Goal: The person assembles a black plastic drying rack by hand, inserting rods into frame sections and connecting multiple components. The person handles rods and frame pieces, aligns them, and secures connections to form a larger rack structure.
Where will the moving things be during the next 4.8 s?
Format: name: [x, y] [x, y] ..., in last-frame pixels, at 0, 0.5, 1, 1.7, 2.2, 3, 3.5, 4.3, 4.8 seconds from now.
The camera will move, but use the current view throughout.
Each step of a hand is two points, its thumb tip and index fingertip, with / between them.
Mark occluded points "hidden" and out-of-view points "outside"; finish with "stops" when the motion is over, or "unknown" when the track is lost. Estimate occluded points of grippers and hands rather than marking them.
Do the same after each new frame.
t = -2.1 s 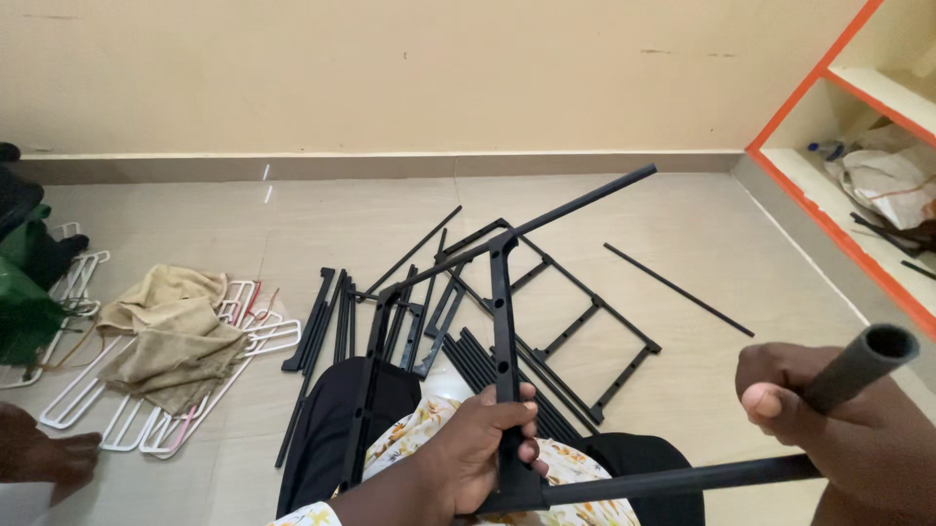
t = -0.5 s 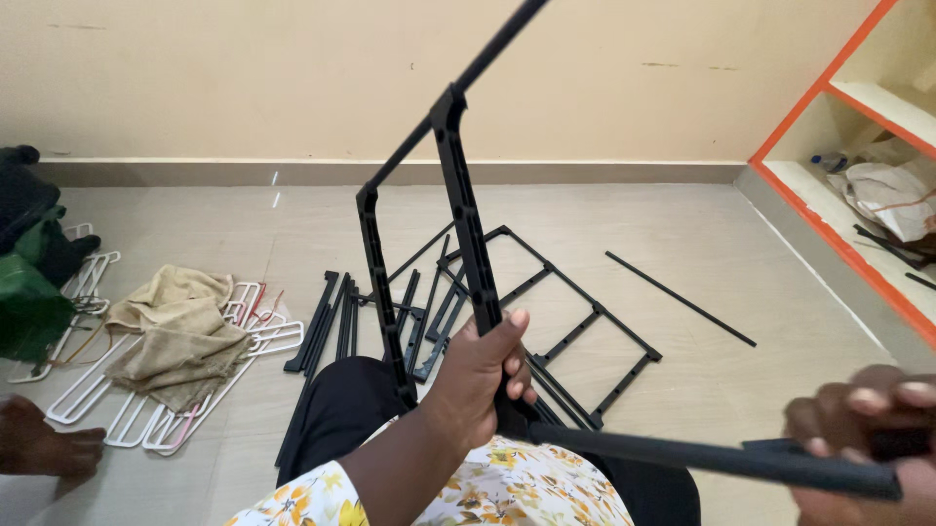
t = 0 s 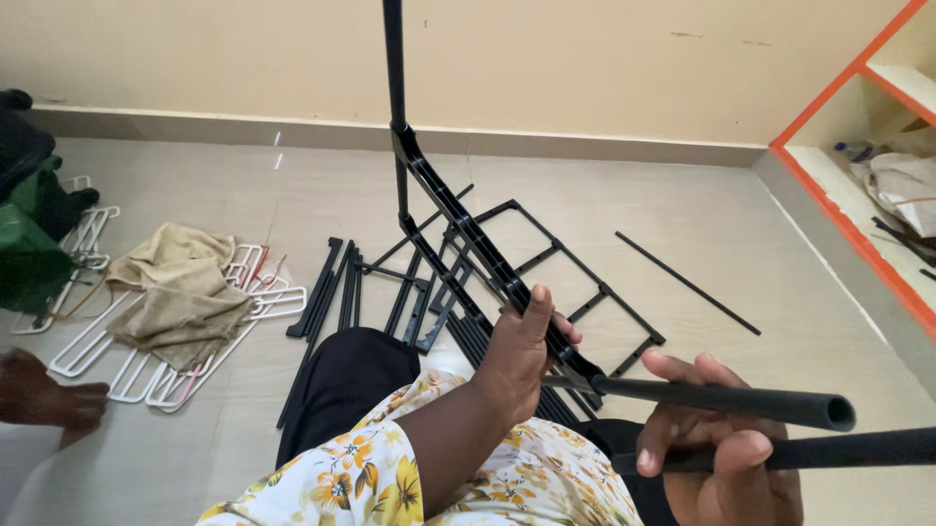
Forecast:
black rack frame section with side rods: [490, 263] [489, 339] [536, 356] [514, 367] [514, 367] [514, 368] [512, 371] [509, 325] [515, 315]
short black tube: [790, 454] [778, 415] [748, 406] [647, 402] [639, 394] [643, 392] [647, 393] [676, 326] [684, 305]
left hand: [541, 287]/[549, 307] [423, 331]/[422, 348] [415, 323]/[420, 324] [428, 366]/[431, 367] [434, 366]/[429, 360] [421, 349]/[422, 346] [426, 359]/[427, 362] [407, 292]/[405, 287] [430, 267]/[427, 265]
right hand: [757, 432]/[706, 360] [786, 404]/[720, 394] [711, 403]/[697, 381] [617, 392]/[617, 381] [615, 384]/[620, 375] [622, 379]/[619, 371] [621, 382]/[617, 377] [644, 321]/[645, 308] [653, 299]/[654, 293]

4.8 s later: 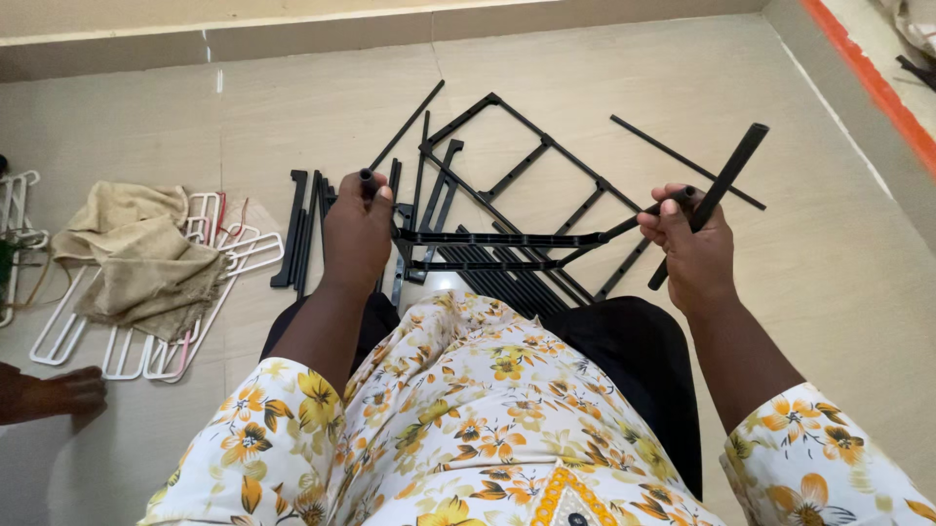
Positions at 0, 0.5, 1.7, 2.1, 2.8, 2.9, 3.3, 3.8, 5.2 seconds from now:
black rack frame section with side rods: [500, 240] [484, 248] [500, 249] [512, 260] [519, 265] [523, 264] [517, 261] [520, 227] [605, 261]
short black tube: [706, 207] [650, 239] [495, 265] [493, 269] [512, 278] [513, 277] [503, 270] [510, 219] [571, 240]
black plastic crossbar with holes: [443, 219] [443, 219] [443, 219] [443, 219] [451, 235] [451, 234] [442, 206] [382, 176] [509, 111]
left hand: [386, 190]/[382, 186] [407, 223]/[405, 217] [439, 245]/[433, 240] [404, 205]/[402, 209] [442, 298]/[437, 297] [437, 295]/[435, 297] [438, 250]/[443, 247] [394, 177]/[381, 148] [344, 27]/[380, 7]
right hand: [669, 203]/[669, 192] [623, 236]/[626, 231] [499, 271]/[496, 257] [511, 274]/[496, 256] [521, 281]/[505, 260] [522, 282]/[507, 261] [521, 271]/[504, 253] [526, 234]/[518, 208] [585, 269]/[569, 222]

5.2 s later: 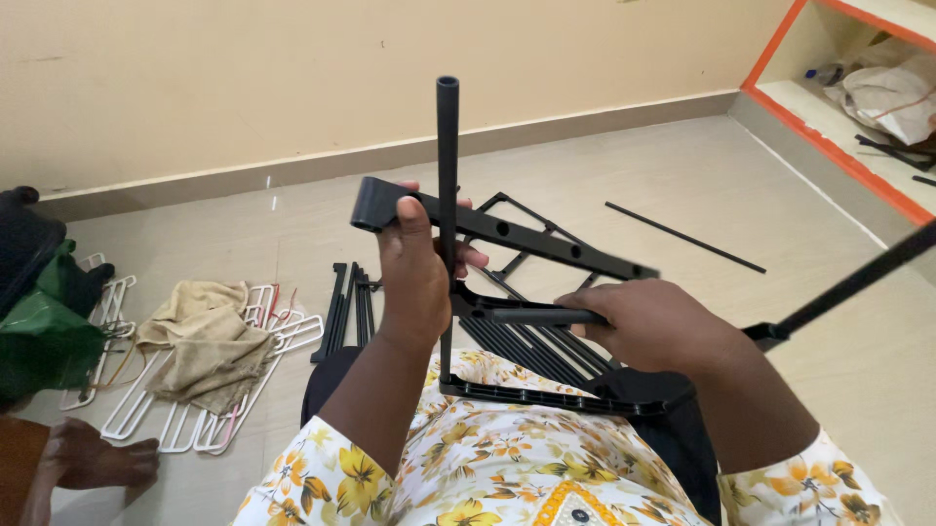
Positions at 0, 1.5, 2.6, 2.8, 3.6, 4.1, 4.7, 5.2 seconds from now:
black rack frame section with side rods: [592, 329] [584, 325] [562, 337] [533, 340] [437, 380] [428, 382] [392, 356] [391, 339]
short black tube: [563, 316] [740, 137] [727, 140] [703, 129] [607, 109] [590, 128] [565, 167] [561, 149]
black plastic crossbar with holes: [505, 232] [659, 98] [642, 110] [606, 94] [487, 101] [475, 119] [460, 141] [442, 144]
left hand: [402, 201]/[420, 186] [435, 196]/[411, 146] [416, 178]/[375, 117] [370, 166]/[331, 94] [92, 188]/[122, 111] [46, 134]/[138, 106] [78, 152]/[177, 155] [50, 169]/[147, 173]
right hand: [576, 335]/[562, 304] [761, 83]/[720, 92] [740, 96]/[698, 96] [713, 80]/[670, 92] [590, 83]/[568, 112] [573, 105]/[547, 129] [563, 123]/[524, 149] [529, 135]/[507, 164]

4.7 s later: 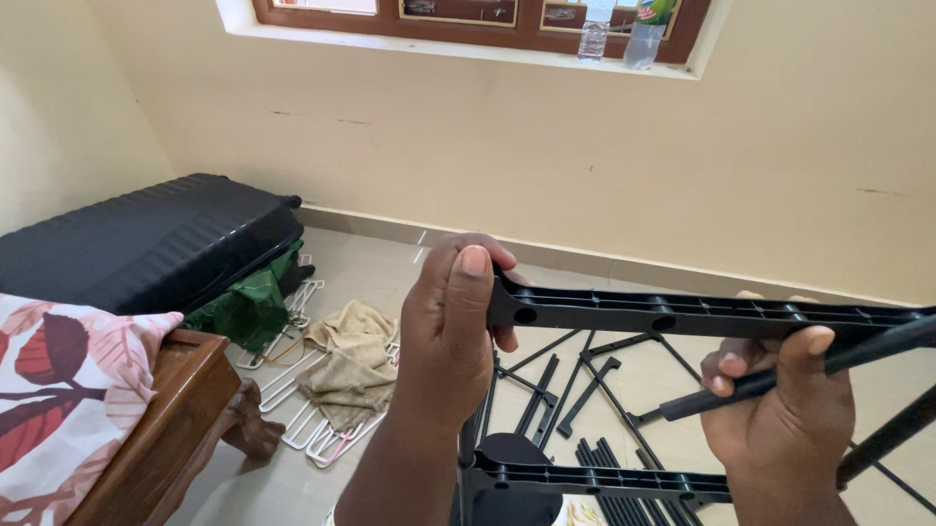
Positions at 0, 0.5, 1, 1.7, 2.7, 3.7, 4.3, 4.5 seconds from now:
black rack frame section with side rods: [622, 482] [607, 462] [614, 436] [579, 430] [598, 425] [558, 465] [663, 452] [700, 448]
short black tube: [812, 367] [805, 346] outside [818, 411] [793, 422] [776, 386] [904, 456] outside
black plastic crossbar with holes: [717, 316] [693, 309] [584, 273] [508, 253] [557, 249] [506, 289] [495, 311] [478, 322]
left hand: [470, 254]/[506, 264] [438, 254]/[471, 265] [320, 226]/[362, 236] [755, 276]/[751, 202] [801, 264]/[795, 210] [824, 295]/[732, 255] [793, 334]/[713, 263] [765, 359]/[713, 271]
right hand: [824, 329]/[762, 332] [771, 323]/[735, 338] [916, 354]/[867, 326] [748, 397]/[727, 341] [727, 394]/[747, 337] [730, 370]/[673, 329] [775, 398]/[761, 323] [811, 354]/[787, 296]

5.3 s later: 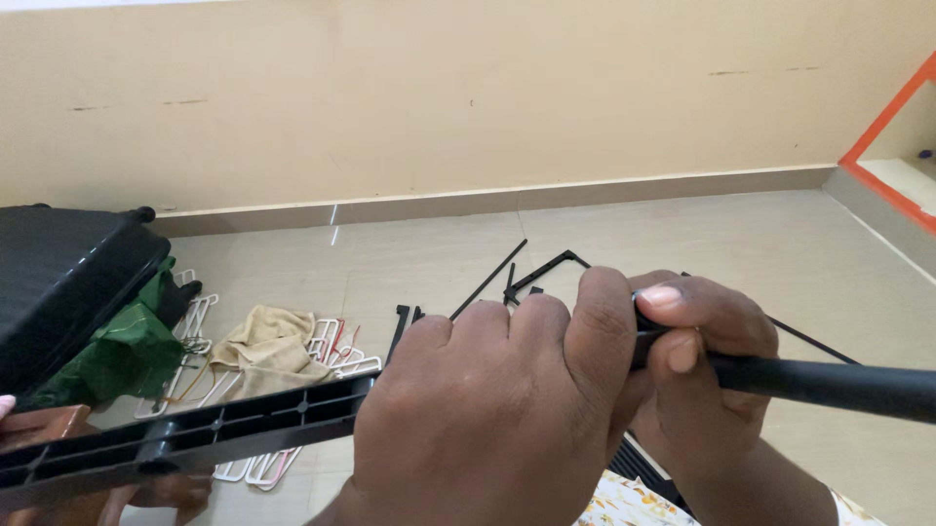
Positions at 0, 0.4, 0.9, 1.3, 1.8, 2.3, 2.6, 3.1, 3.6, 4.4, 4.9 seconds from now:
black rack frame section with side rods: hidden hidden hidden [613, 424] [560, 443] [557, 491] [565, 496] [563, 467] [562, 484] stops
short black tube: [804, 381] [805, 403] [824, 393] [820, 343] [660, 366] [670, 275] [669, 337] [625, 398] [633, 408] [639, 417] [666, 426]
black plastic crossbar with holes: [278, 416] [284, 413] [273, 414] [250, 423] [213, 405] [205, 416] [211, 418] [217, 414] [234, 409] [236, 399] [242, 399]
left hand: [660, 360]/[587, 278] [651, 374]/[581, 311] [625, 373]/[581, 293] [606, 366]/[567, 284] [577, 315]/[525, 283] [589, 328]/[535, 289] [608, 336]/[541, 291] [608, 332]/[547, 298] [607, 329]/[557, 296] [621, 314]/[551, 315] [633, 330]/[551, 330]
right hand: [679, 348]/[657, 314] [677, 363]/[656, 329] [689, 361]/[678, 304] [676, 351]/[620, 317] [597, 363]/[569, 352] [687, 308]/[686, 249] [678, 320]/[625, 280] [602, 378]/[566, 355] [610, 378]/[578, 346] [621, 366]/[572, 323] [625, 356]/[562, 343]

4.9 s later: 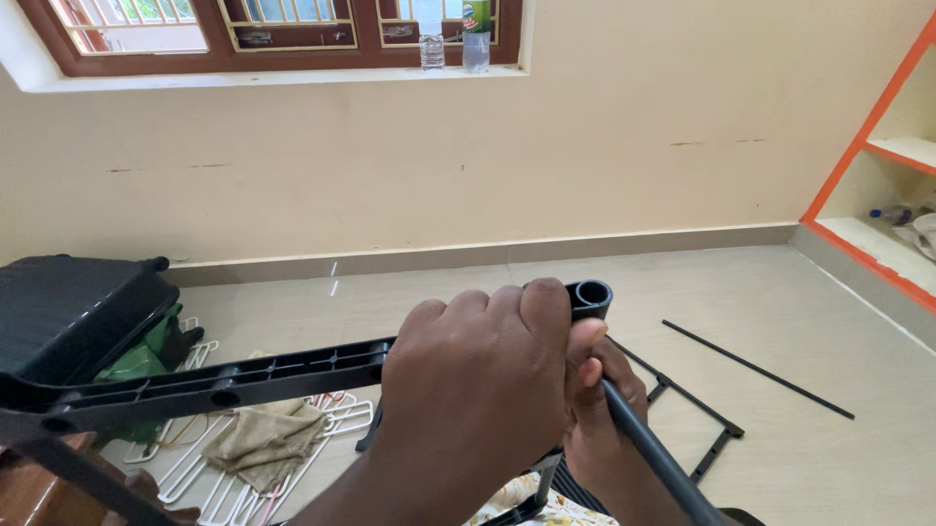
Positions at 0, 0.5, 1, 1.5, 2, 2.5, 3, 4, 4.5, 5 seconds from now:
black rack frame section with side rods: [544, 468] [508, 472] [310, 502] [514, 401] [530, 416] [510, 379] [522, 387] [537, 387] [554, 352] [558, 362]
short black tube: [636, 431] [662, 411] [697, 355] [843, 348] [863, 279] [698, 391] [717, 393] [715, 404] [752, 378] [752, 389]
black plastic crossbar with holes: [304, 371] [313, 353] [336, 331] [506, 272] [573, 212] [444, 163] [477, 166] [528, 176] hidden hidden
left hand: [595, 327]/[535, 330] [600, 326]/[545, 324] [627, 326]/[608, 240] [443, 300]/[408, 249] [393, 381]/[390, 367] [360, 369]/[363, 370] [384, 376]/[378, 380] [391, 376]/[395, 356] [414, 328]/[422, 319] [418, 336]/[422, 336]
right hand: [600, 369]/[549, 365] [608, 363]/[566, 374] [669, 323]/[639, 277] [799, 329]/[779, 296] [827, 263]/[804, 260] [658, 372]/[665, 343] [692, 359]/[670, 351] [683, 370]/[680, 352] [700, 343]/[704, 328] [699, 356]/[703, 342]

